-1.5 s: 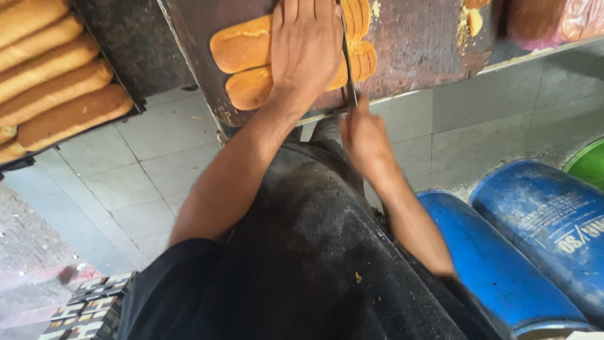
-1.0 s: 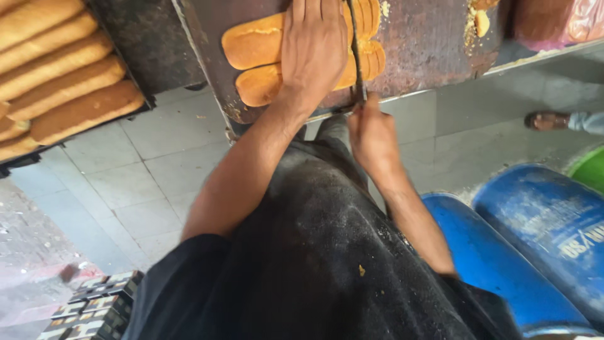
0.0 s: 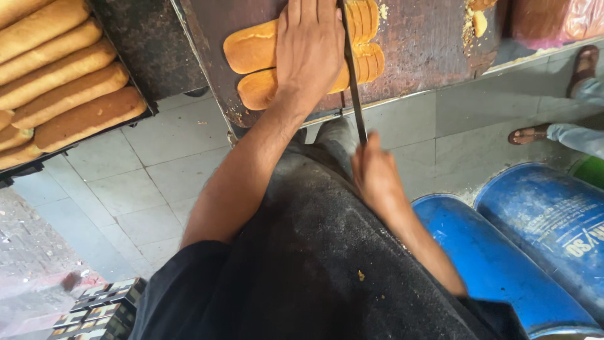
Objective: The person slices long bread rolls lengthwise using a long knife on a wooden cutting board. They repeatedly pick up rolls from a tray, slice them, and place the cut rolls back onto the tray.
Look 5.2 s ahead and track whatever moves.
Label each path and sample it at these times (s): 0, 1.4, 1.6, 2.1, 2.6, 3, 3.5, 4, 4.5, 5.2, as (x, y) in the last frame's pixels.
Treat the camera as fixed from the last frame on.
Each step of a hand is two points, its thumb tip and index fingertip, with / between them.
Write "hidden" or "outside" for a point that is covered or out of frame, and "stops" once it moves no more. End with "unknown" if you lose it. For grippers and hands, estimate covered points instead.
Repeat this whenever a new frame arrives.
long bread knife: (354, 85) (350, 71) (350, 68) (350, 91) (349, 55) (351, 87) (346, 79) (342, 59) (347, 67) (344, 74)
long golden bread roll: (301, 38) (304, 36) (305, 34) (305, 34) (312, 29) (309, 31) (307, 33) (307, 30) (315, 31) (317, 34)
long golden bread roll: (311, 76) (314, 76) (314, 75) (315, 75) (321, 69) (319, 73) (316, 74) (315, 72) (324, 73) (325, 74)
right hand: (356, 147)/(367, 137) (349, 139)/(362, 126) (351, 136)/(362, 127) (350, 153)/(360, 145) (354, 121)/(363, 117) (350, 152)/(361, 139) (345, 145)/(357, 136) (342, 133)/(354, 126) (349, 138)/(360, 133) (341, 138)/(354, 131)

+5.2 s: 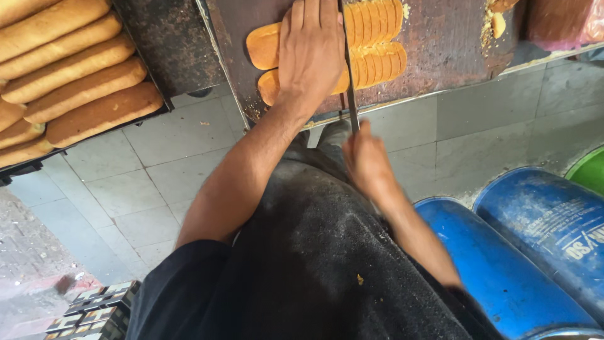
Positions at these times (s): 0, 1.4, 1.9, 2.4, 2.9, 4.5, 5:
long bread knife: (349, 76) (347, 54) (345, 78) (353, 61) (345, 82) (342, 59) (345, 68)
long golden bread roll: (325, 35) (327, 32) (325, 31) (331, 27) (329, 28) (340, 25) (349, 26)
long golden bread roll: (332, 75) (335, 71) (333, 72) (339, 68) (335, 69) (345, 66) (350, 61)
left hand: (339, 19)/outside (337, 21)/outside (333, 17)/outside (330, 17)/(321, 8) (324, 23)/outside (331, 19)/(325, 0) unknown
right hand: (346, 139)/(359, 132) (347, 131)/(359, 122) (346, 147)/(358, 134) (354, 122)/(364, 119) (344, 148)/(355, 137) (347, 133)/(358, 125) (349, 138)/(361, 132)

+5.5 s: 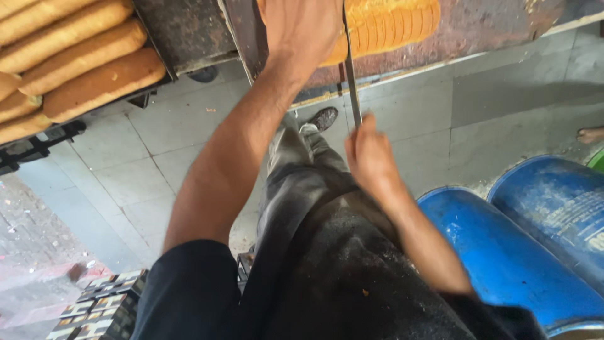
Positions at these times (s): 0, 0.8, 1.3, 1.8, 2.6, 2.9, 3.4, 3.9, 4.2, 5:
long bread knife: (349, 66) (351, 54) (351, 68) (351, 82) (349, 62) (345, 31) (346, 49) (357, 32) (346, 42) (342, 38)
long golden bread roll: (359, 3) outside outside outside outside outside outside outside stops
long golden bread roll: (357, 37) (361, 38) (360, 37) (363, 37) (364, 35) (367, 37) (372, 34) (379, 32) stops
left hand: outside/(321, 11) outside outside outside outside outside outside outside outside outside
right hand: (348, 130)/(361, 120) (355, 126)/(368, 116) (352, 132)/(365, 126) (347, 140)/(359, 128) (352, 128)/(365, 119) (342, 108)/(356, 100) (345, 122)/(357, 114) (355, 101)/(364, 97) (347, 119)/(359, 112) (341, 115)/(353, 106)

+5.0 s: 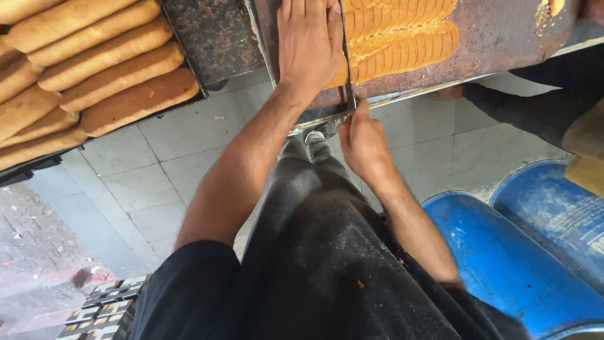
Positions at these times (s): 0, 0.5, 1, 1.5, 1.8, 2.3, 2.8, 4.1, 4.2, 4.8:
long bread knife: (347, 59) (356, 52) (348, 92) (350, 99) (344, 78) (357, 55) (347, 90) (342, 52) (338, 59) (333, 58)
long golden bread roll: (377, 14) (380, 13) (378, 16) (381, 18) (382, 18) (393, 14) (391, 13) (387, 12) (385, 16) (388, 18)
long golden bread roll: (382, 56) (385, 56) (384, 57) (389, 56) (390, 56) (398, 52) (394, 52) (399, 48) (395, 52) (396, 54)
left hand: (334, 13)/(331, 9) (331, 11)/(329, 3) (326, 14)/(324, 1) (327, 13)/(325, 2) (329, 11)/(324, 2) (325, 8)/outside (320, 13)/(320, 1) (313, 17)/(307, 2) stops
right hand: (347, 130)/(358, 121) (352, 120)/(361, 114) (351, 156)/(362, 148) (350, 157)/(362, 145) (344, 148)/(357, 132) (354, 121)/(365, 113) (345, 146)/(358, 134) (345, 118)/(357, 110) (339, 119)/(351, 112) (336, 131)/(349, 122)

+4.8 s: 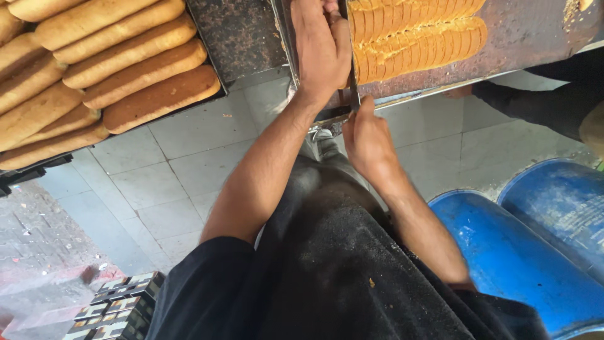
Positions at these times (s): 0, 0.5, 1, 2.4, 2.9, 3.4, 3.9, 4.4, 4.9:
long bread knife: (350, 55) (347, 67) (360, 65) (393, 79) (348, 100) (347, 115) (342, 111) (339, 95) (486, 51)
long golden bread roll: (412, 15) (411, 16) (412, 18) (428, 41) stops
long golden bread roll: (415, 52) (416, 52) (412, 56) (425, 81) stops
small bread end piece: hidden hidden hidden (340, 71) (337, 86) (335, 89) (332, 88) (335, 87) (477, 33)
left hand: (334, 17)/(332, 1) (333, 18)/(333, 4) (332, 15)/(330, 5) (355, 95)/(355, 73) (337, 95)/(337, 82) (331, 94)/(328, 90) (329, 94)/(324, 93) (329, 95)/(330, 89) (491, 72)/(508, 43)
right hand: (350, 128)/(363, 120) (349, 141)/(363, 128) (361, 133)/(373, 126) (405, 159)/(415, 159) (356, 162)/(366, 161) (350, 180)/(361, 169) (345, 175)/(357, 163) (347, 170)/(357, 162) (459, 145)/(466, 148)

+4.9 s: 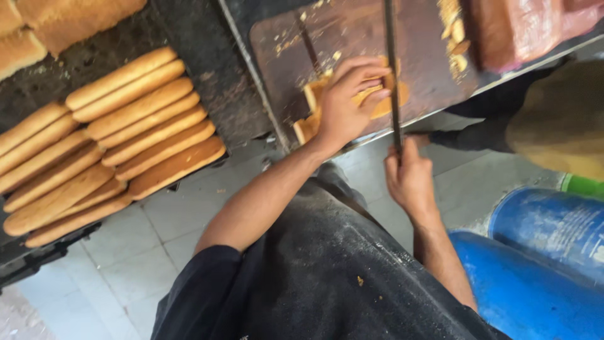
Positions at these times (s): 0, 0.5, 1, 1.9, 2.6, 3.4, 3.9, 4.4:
long bread knife: (393, 85) (402, 37) (400, 27) (415, 20) stops
long golden bread roll: (349, 83) (349, 83) (349, 83) (359, 72) (356, 74) (339, 67) (309, 62) (90, 58)
long golden bread roll: (354, 113) (354, 113) (353, 113) (365, 101) (369, 101) (354, 101) stops
small bread end piece: (385, 76) (403, 47) (403, 47) hidden hidden hidden hidden hidden
left hand: (385, 90)/(386, 70) (320, 90)/(305, 66) (305, 141)/(292, 120) (310, 91)/(304, 78) (319, 98)/(308, 75) (317, 100)/(302, 65) (272, 83)/(269, 57) (62, 88)/(48, 61)
right hand: (391, 149)/(398, 151) (440, 98)/(445, 85) (434, 65)/(448, 45) (413, 47)/(414, 29) (391, 74)/(398, 47) (375, 76)/(368, 37) (336, 71)/(326, 34) (131, 64)/(98, 27)

